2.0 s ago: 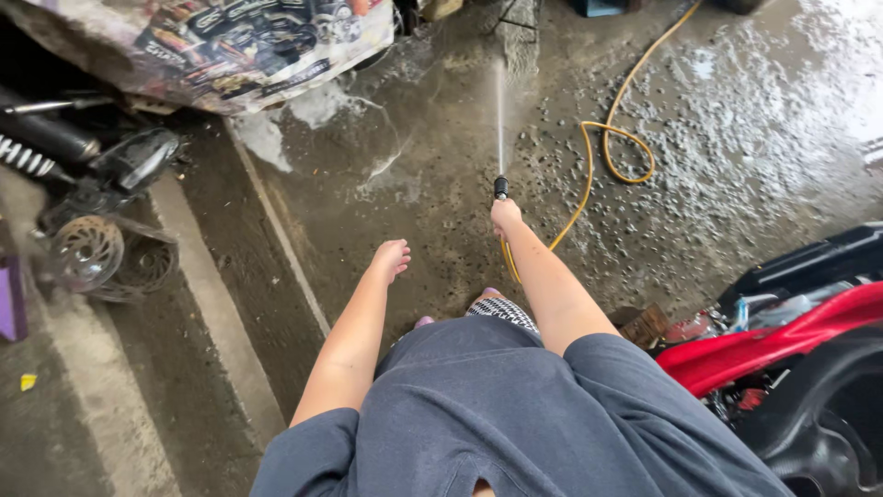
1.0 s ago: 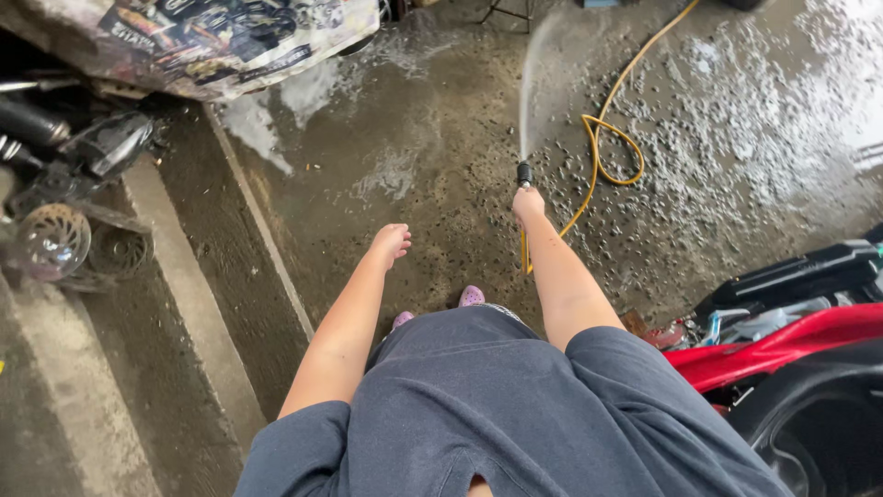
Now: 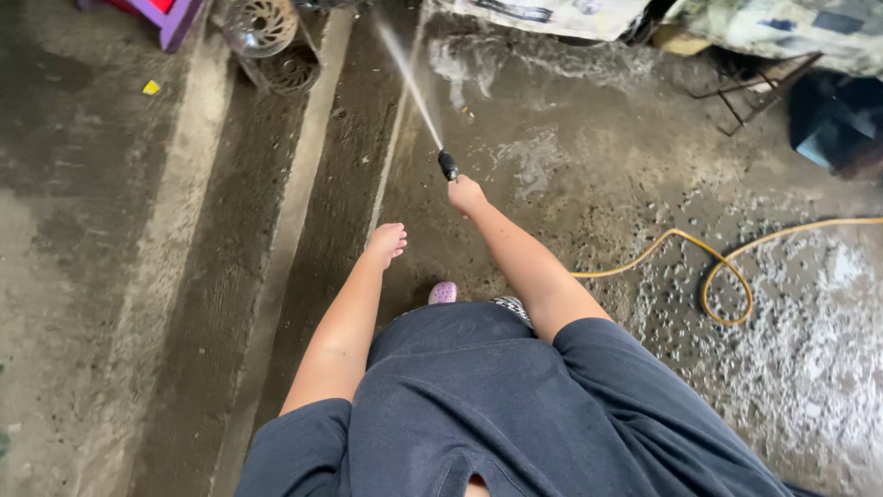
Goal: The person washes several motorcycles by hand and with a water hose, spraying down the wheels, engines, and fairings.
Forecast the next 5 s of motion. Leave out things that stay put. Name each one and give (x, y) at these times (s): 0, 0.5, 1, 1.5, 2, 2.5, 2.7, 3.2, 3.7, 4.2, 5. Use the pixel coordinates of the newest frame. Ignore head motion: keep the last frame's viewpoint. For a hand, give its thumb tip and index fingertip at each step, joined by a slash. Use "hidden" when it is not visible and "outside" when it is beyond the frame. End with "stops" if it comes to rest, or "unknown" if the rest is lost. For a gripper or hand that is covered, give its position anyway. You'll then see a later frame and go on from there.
black spray nozzle on yellow hose: (448, 166) (433, 145) (438, 153) (424, 205) (440, 229) (410, 269) (397, 278) (442, 208) (522, 211) (569, 152) (498, 186)
left hand: (402, 222)/(405, 224) (383, 227)/(387, 228) (388, 218)/(393, 219) (387, 242)/(392, 244) (424, 282)/(429, 281) (401, 312)/(404, 310) (389, 319)/(392, 316) (373, 301)/(378, 299) (460, 236)/(463, 238) (488, 210)/(488, 212) (550, 280)/(543, 278)
right hand: (448, 182)/(452, 186) (429, 163)/(431, 169) (437, 168)/(441, 174) (432, 213)/(437, 220) (444, 238)/(450, 246) (418, 276)/(429, 279) (408, 286)/(421, 288) (446, 219)/(449, 227) (522, 218)/(523, 230) (568, 161)/(571, 177) (513, 177)/(525, 174)

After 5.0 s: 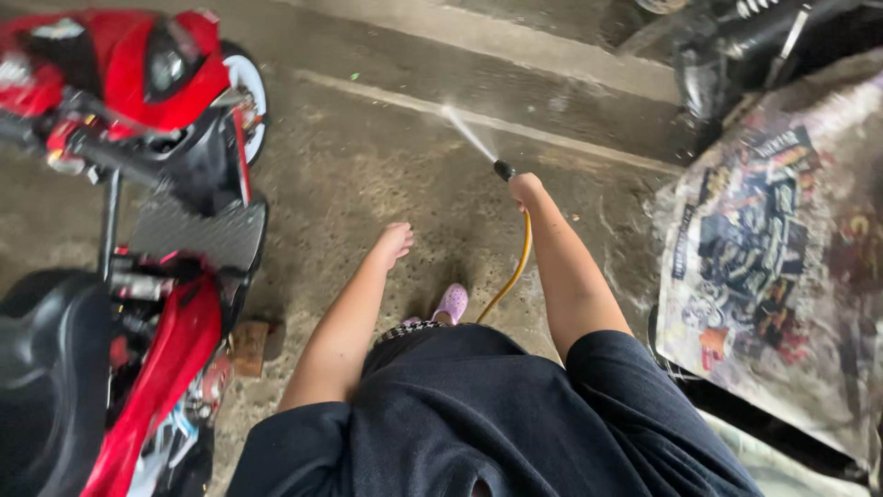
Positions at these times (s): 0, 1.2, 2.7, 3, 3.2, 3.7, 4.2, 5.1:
black spray nozzle on yellow hose: (505, 171) (413, 136) (384, 105) (392, 119) (390, 98) (401, 97) (399, 102) (402, 111)
left hand: (411, 221)/(413, 221) (405, 188)/(411, 187) (383, 191)/(386, 189) (382, 190)/(387, 192) (383, 197)/(387, 198) (387, 180)/(394, 185) (378, 168)/(387, 179) (383, 172)/(390, 181)
right hand: (514, 186)/(517, 200) (425, 134)/(435, 141) (403, 111)/(405, 117) (409, 120)/(412, 123) (402, 106)/(405, 112) (410, 103)/(415, 107) (408, 107)/(418, 114) (412, 114)/(417, 119)

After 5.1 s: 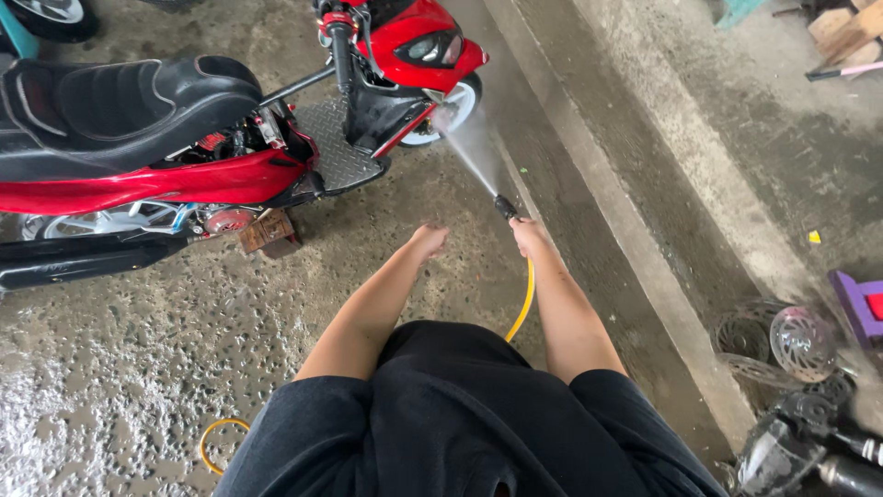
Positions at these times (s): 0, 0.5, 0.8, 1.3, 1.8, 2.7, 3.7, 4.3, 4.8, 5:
black spray nozzle on yellow hose: (506, 208) (518, 212) (517, 212) (508, 208) (503, 203) (506, 194) (504, 210) (483, 210) (428, 247) (387, 253)
left hand: (452, 226)/(449, 236) (454, 235)/(451, 243) (453, 235)/(451, 244) (453, 229)/(451, 240) (458, 218)/(457, 225) (442, 212)/(441, 220) (437, 226)/(437, 231) (413, 242)/(420, 241) (370, 265)/(377, 272) (338, 278)/(344, 283)
right hand: (510, 217)/(510, 224) (516, 219)/(516, 228) (515, 220)/(517, 227) (509, 217)/(509, 227) (503, 210)/(504, 214) (507, 203)/(508, 210) (506, 220)/(506, 227) (487, 222)/(489, 225) (432, 255)/(437, 259) (391, 265)/(399, 267)

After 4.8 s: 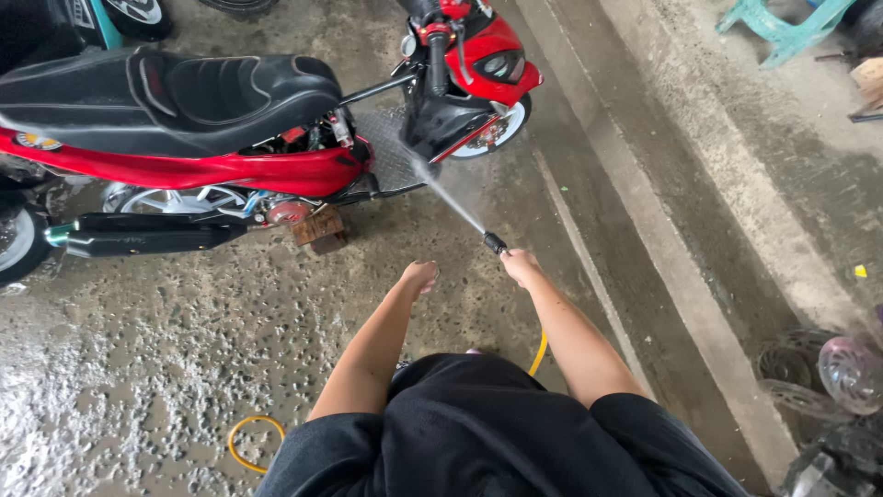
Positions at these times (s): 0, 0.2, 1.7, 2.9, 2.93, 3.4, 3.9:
black spray nozzle on yellow hose: (495, 244) (457, 247) (463, 320) (466, 376) (465, 375) (359, 379) (258, 392)
left hand: (436, 258)/(441, 266) (407, 268)/(411, 273) (345, 354)/(342, 361) (348, 397)/(350, 405) (346, 397)/(348, 405) (297, 409)/(302, 409) (221, 410)/(227, 414)
right hand: (500, 252)/(502, 257) (461, 258)/(466, 261) (456, 334)/(461, 341) (468, 393)/(469, 399) (465, 393)/(467, 398) (364, 394)/(374, 389) (262, 408)/(274, 404)

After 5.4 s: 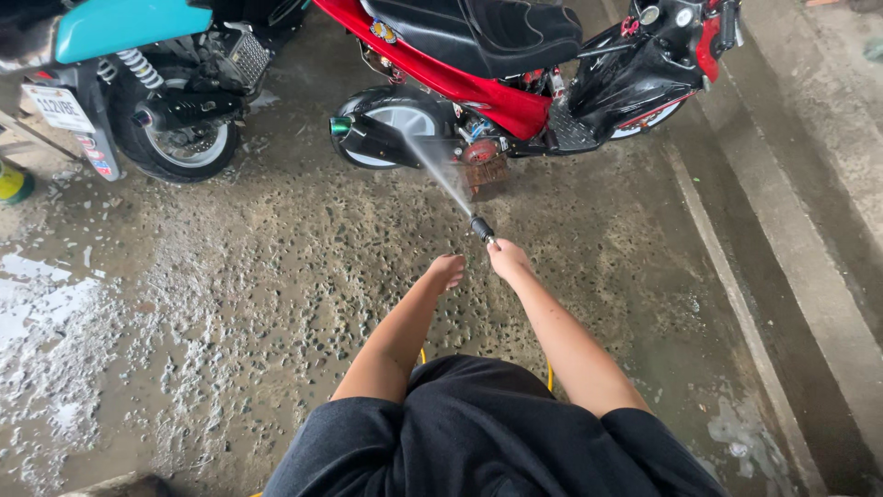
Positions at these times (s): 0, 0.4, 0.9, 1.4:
black spray nozzle on yellow hose: (483, 229) (474, 206) (478, 203) (498, 221)
right hand: (491, 244)/(495, 245) (480, 221)/(483, 223) (487, 216)/(490, 216) (506, 233)/(510, 237)

